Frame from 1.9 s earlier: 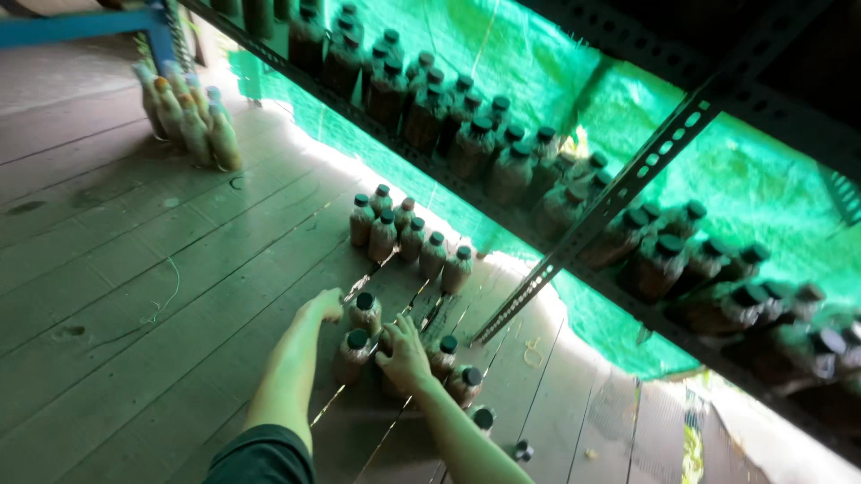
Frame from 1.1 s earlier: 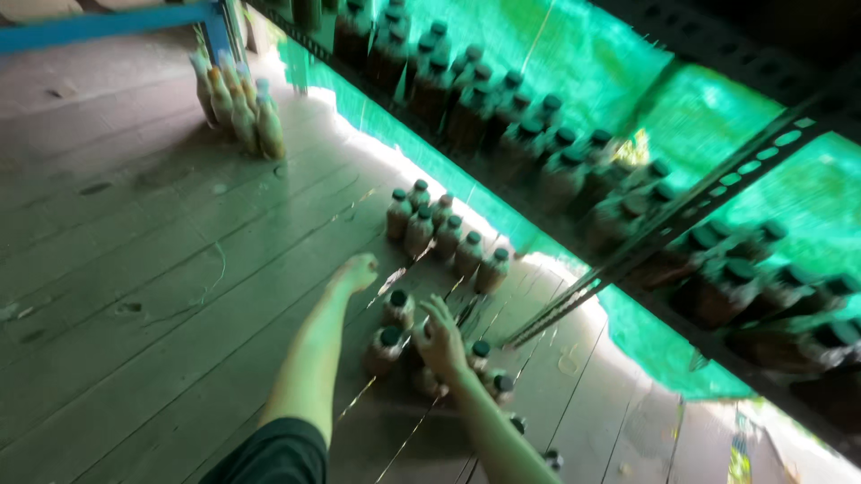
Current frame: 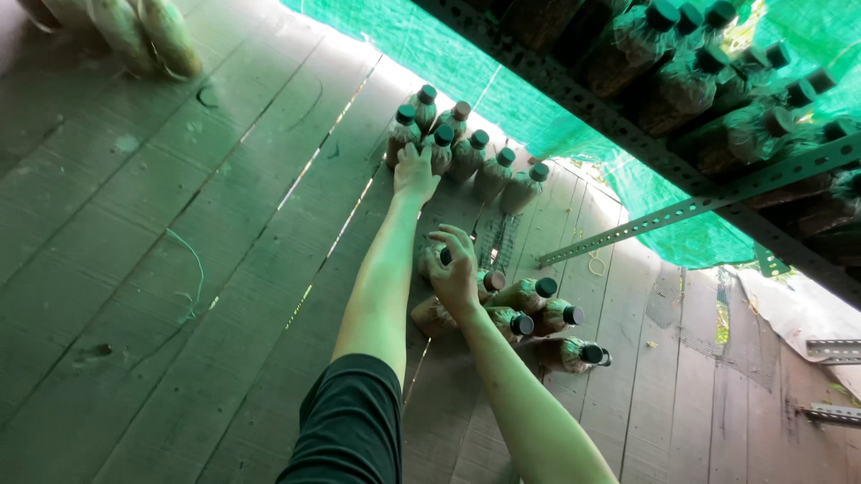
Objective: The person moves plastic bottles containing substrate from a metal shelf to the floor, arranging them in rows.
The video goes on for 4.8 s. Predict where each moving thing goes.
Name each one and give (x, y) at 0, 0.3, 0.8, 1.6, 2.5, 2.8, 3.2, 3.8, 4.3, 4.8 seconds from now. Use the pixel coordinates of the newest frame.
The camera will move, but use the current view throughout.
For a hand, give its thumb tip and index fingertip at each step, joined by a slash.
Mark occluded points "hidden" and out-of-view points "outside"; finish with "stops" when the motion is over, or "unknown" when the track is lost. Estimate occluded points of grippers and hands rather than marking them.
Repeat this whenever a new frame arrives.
substrate bottle with dark cap: (402, 134) (402, 134) (401, 133) (403, 135) (390, 165) (391, 179) (378, 228) (377, 234) (372, 240) (380, 230)
substrate bottle with dark cap: (439, 151) (439, 151) (432, 156) (431, 150) (430, 171) (436, 188) (425, 237) (415, 244) (411, 250) (408, 247)
left hand: (440, 179)/(428, 146) (436, 179)/(428, 163) (407, 153)/(402, 144) (411, 158)/(395, 128) (406, 178)/(386, 152) (404, 193)/(386, 167) (392, 245)/(381, 208) (393, 251)/(386, 215) (387, 257)/(381, 222) (399, 258)/(397, 210)
right hand: (429, 251)/(430, 236) (429, 231)/(433, 217) (430, 174)/(446, 152) (418, 170)/(446, 143) (419, 179)/(446, 165) (425, 200)/(445, 179) (421, 251)/(433, 223) (408, 263)/(416, 227) (404, 269)/(412, 231) (403, 261)/(415, 218)

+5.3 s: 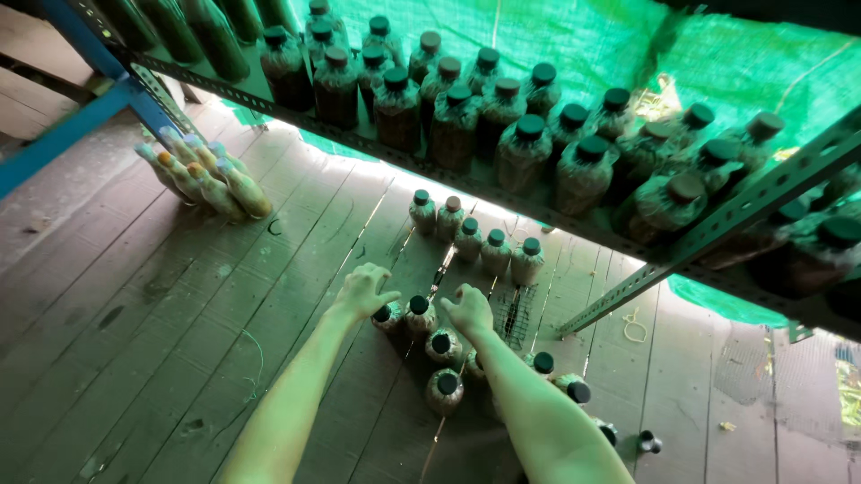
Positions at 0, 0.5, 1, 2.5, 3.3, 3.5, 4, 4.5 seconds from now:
left hand: (402, 298)/(391, 279) (407, 343)/(404, 328) (464, 321)/(455, 306) (368, 296)/(363, 286) (410, 268)/(409, 262) (420, 266)/(420, 259) (455, 249)/(463, 227) (460, 250)/(472, 219)
right hand: (435, 306)/(451, 295) (479, 335)/(478, 315) (495, 368)/(507, 350) (433, 298)/(436, 294) (426, 279)/(432, 278) (429, 265)/(434, 263) (464, 255)/(478, 247) (468, 252)/(486, 234)

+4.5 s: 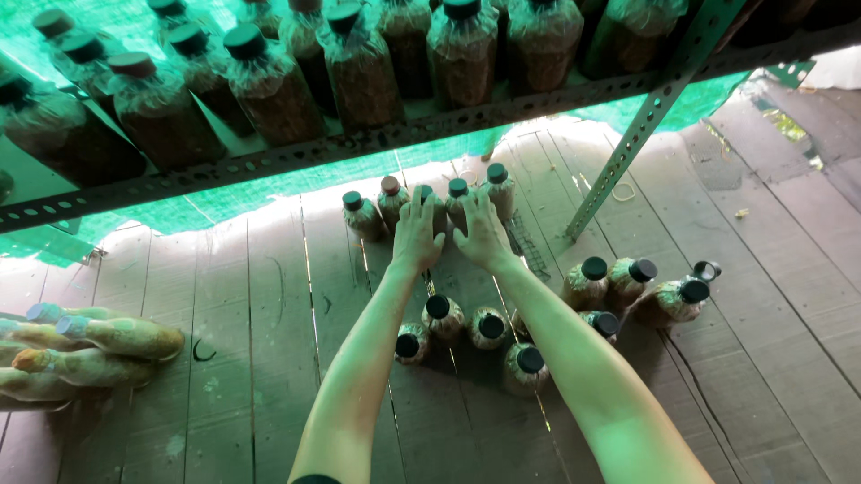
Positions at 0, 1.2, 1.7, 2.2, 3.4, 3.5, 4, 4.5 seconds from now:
substrate bottle with dark cap: (410, 343) (410, 343) (410, 343) (410, 343) (437, 398) (438, 396) (435, 380) (432, 378)
substrate bottle with dark cap: (428, 210) (402, 284) (385, 318) (380, 335) (359, 369) stops
substrate bottle with dark cap: (460, 203) (461, 256) (488, 285) (465, 286) (465, 286) (465, 286) (455, 290) (491, 291)
left hand: (444, 236)/(434, 197) (401, 290)/(396, 256) (382, 327)/(381, 296) (380, 349)/(371, 311) (456, 430)/(441, 382) (463, 430)/(437, 371) (437, 412)/(420, 355) (451, 403)/(427, 350)
right hand: (455, 231)/(460, 201) (459, 266)/(470, 241) (488, 301)/(491, 270) (485, 307)/(494, 270) (434, 413)/(444, 376) (430, 418)/(443, 381) (453, 303)/(435, 276) (477, 298)/(487, 277)

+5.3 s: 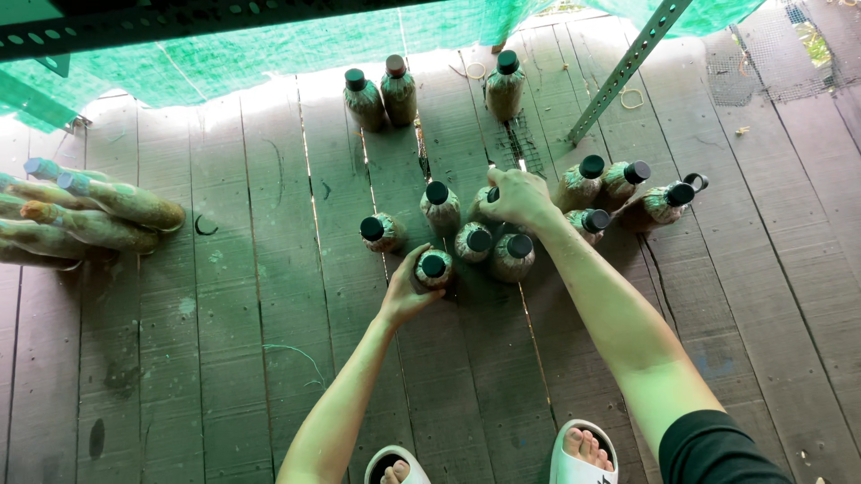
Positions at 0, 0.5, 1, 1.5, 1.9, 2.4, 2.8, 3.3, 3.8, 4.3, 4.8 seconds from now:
substrate bottle with dark cap: (432, 269) (428, 262) (429, 255) (426, 241) stops
substrate bottle with dark cap: (490, 203) (487, 198) (481, 207) (477, 195) (478, 199) (480, 203) (485, 197) (504, 200) (557, 270) stops
left hand: (445, 294)/(430, 244) (441, 287)/(417, 236) (437, 280)/(418, 230) (440, 269)/(405, 223) (437, 276)/(402, 236) (433, 274)/(398, 237) (426, 266)/(404, 249) (422, 261)/(409, 253) (428, 258)/(421, 254) (428, 252)/(423, 250) (426, 177)/(422, 171)
right hand: (477, 205)/(492, 190) (479, 205)/(489, 172) (477, 215)/(480, 182) (470, 209)/(472, 170) (475, 202)/(475, 175) (468, 206)/(477, 178) (477, 203)/(486, 171) (509, 217)/(518, 186) (551, 282)/(557, 259) (544, 255)/(562, 236) (518, 172)/(521, 135)

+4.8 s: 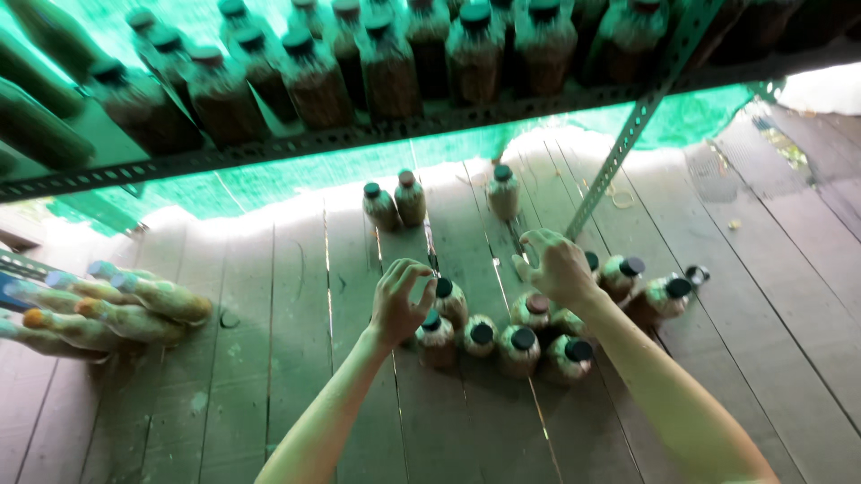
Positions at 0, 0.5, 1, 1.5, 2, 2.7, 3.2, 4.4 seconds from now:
substrate bottle with dark cap: (381, 207) (381, 207) (388, 220) (380, 243) (369, 285) (412, 394) (415, 374) (415, 389)
substrate bottle with dark cap: (503, 194) (503, 194) (502, 211) (514, 224) (502, 264) (479, 377) (466, 381) (467, 396)
left hand: (433, 277)/(429, 272) (400, 241)/(395, 228) (391, 236)/(376, 197) (382, 261)/(374, 237) (374, 295)/(365, 272) (413, 407)/(409, 381) (416, 390)/(416, 359) (405, 461)/(405, 438)
right hand: (521, 271)/(521, 238) (504, 230)/(510, 204) (506, 222)/(500, 190) (517, 227)/(516, 222) (502, 264)/(510, 246) (484, 388)/(480, 368) (467, 399)/(461, 363) (411, 286)/(413, 266)

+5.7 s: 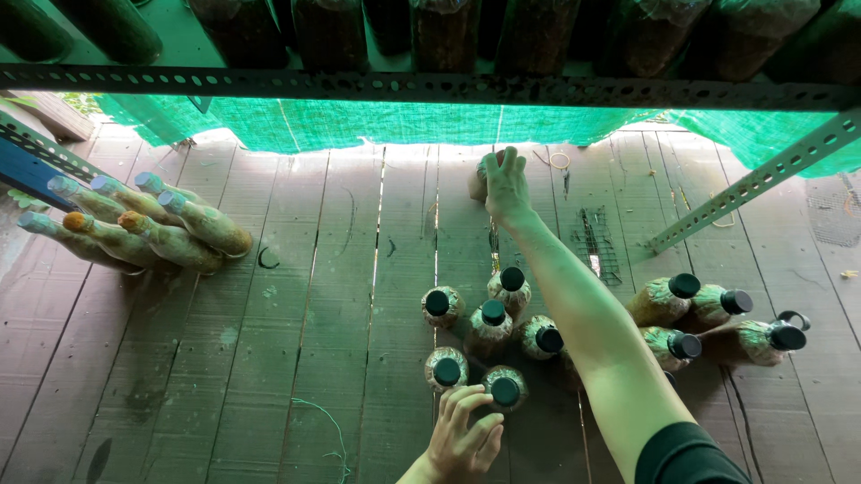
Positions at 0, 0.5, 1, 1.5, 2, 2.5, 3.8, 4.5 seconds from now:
substrate bottle with reddish-brown cap: (486, 177) (484, 199) (553, 226) (791, 378) (748, 392) (751, 381) (751, 381) hidden
left hand: (500, 428)/(499, 422) (508, 428)/(506, 423) (555, 408)/(553, 399) (696, 430)/(697, 410) (717, 468)/(719, 443) (771, 404)/(732, 360) (719, 370)/(698, 347) (845, 323)/(801, 303)
right hand: (497, 201)/(489, 160) (496, 211)/(485, 194) (558, 227)/(569, 199) (779, 377)/(786, 359) (738, 394)/(748, 359) (806, 386)/(825, 364) (770, 312)/(759, 304) outside

